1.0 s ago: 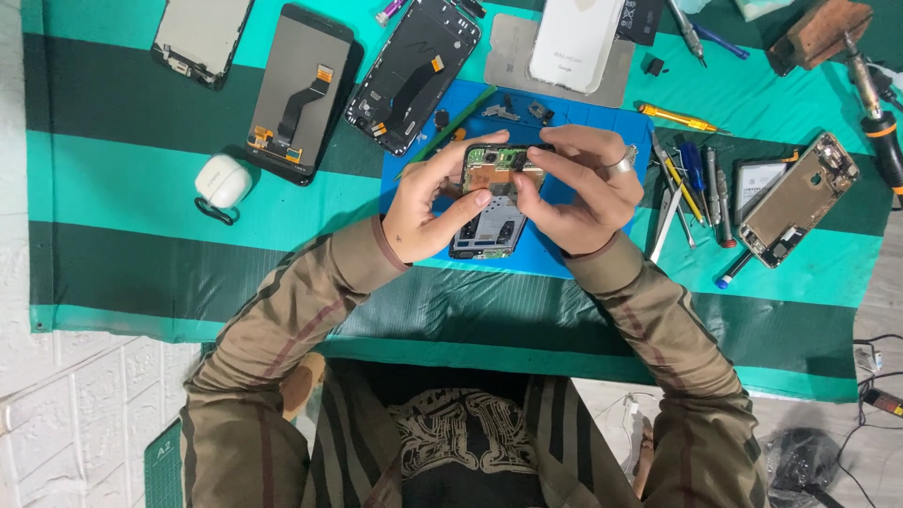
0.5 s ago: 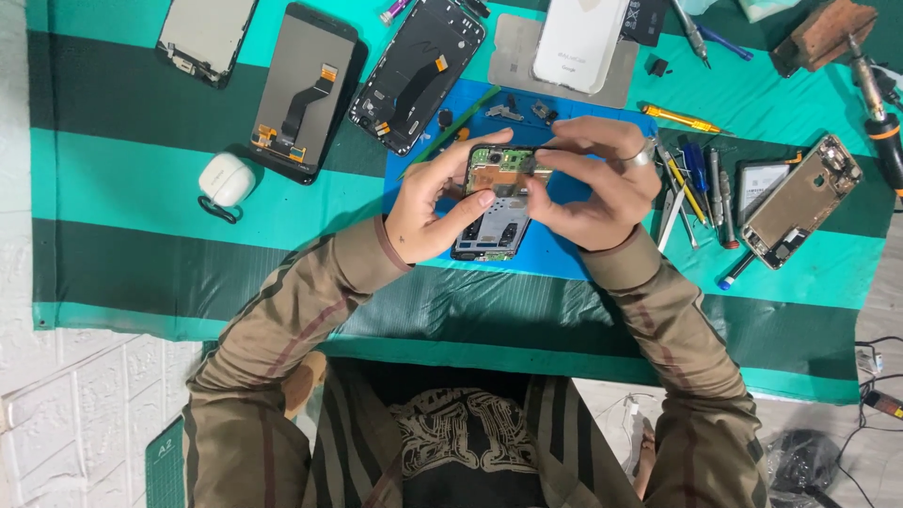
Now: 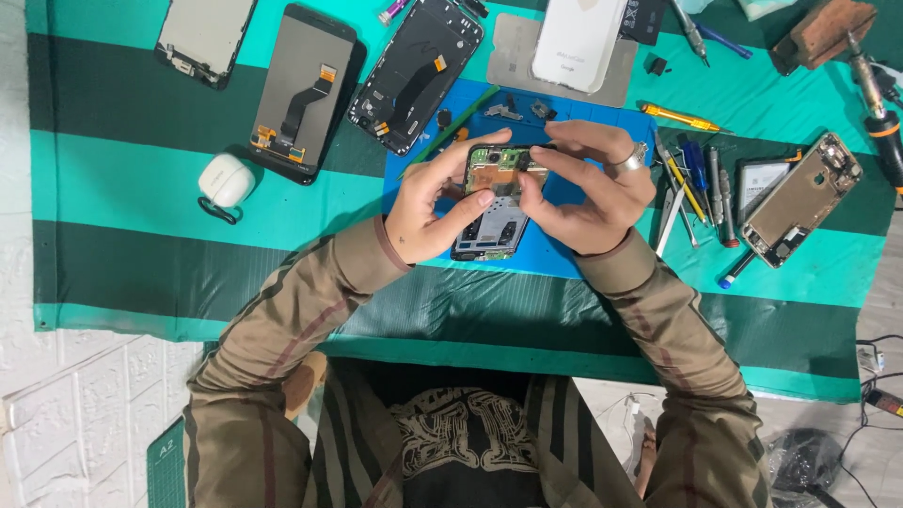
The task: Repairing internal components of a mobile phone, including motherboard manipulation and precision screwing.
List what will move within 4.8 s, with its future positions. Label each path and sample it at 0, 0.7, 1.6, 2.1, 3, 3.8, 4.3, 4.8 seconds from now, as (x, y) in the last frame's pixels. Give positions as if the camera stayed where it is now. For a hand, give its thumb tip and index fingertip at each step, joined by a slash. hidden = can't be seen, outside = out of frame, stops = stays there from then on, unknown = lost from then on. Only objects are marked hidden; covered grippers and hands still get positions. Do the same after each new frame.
opened phone with exposed green motherboard: (492, 200) (479, 226) (474, 230) (479, 226) (492, 204) (498, 199) (485, 168) (489, 165)
left hand: (486, 188)/(504, 145) (484, 197)/(488, 180) (480, 196)/(480, 185) (478, 190)/(475, 181) (487, 181)/(500, 146) (487, 183)/(494, 135) (479, 163)/(449, 87) (478, 165)/(446, 85)
right hand: (524, 166)/(531, 153) (514, 200)/(512, 195) (496, 209)/(512, 192) (494, 193)/(513, 172) (516, 162)/(516, 154) (510, 157)/(519, 155) (548, 131)/(554, 129) (506, 170)/(514, 130)

